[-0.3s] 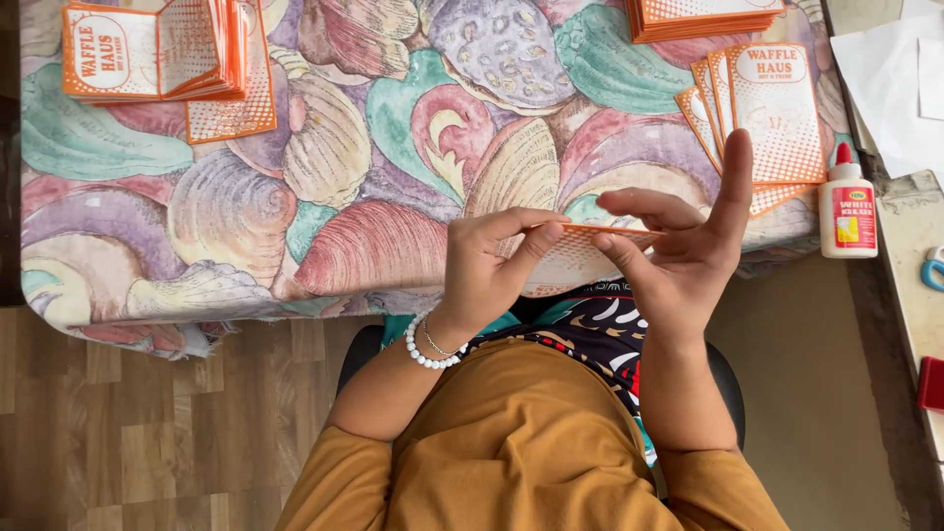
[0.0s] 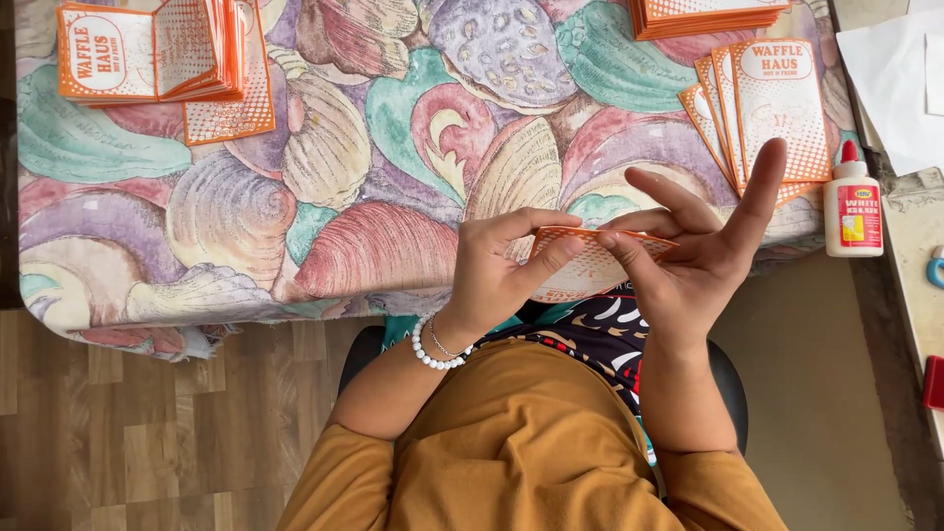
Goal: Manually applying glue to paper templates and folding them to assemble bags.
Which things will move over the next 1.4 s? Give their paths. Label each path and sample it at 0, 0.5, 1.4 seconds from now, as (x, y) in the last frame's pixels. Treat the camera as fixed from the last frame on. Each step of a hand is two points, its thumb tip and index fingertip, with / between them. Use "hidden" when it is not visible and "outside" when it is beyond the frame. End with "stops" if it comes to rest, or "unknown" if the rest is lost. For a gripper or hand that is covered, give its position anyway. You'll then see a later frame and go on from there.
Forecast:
orange and white Waffle Haus paper bag: (586, 261) (506, 231) (498, 245)
left hand: (576, 240)/(578, 228) (484, 172)/(482, 180) (482, 184)/(479, 191)
right hand: (612, 230)/(778, 163) (629, 253)/(731, 138) (679, 253)/(736, 131)

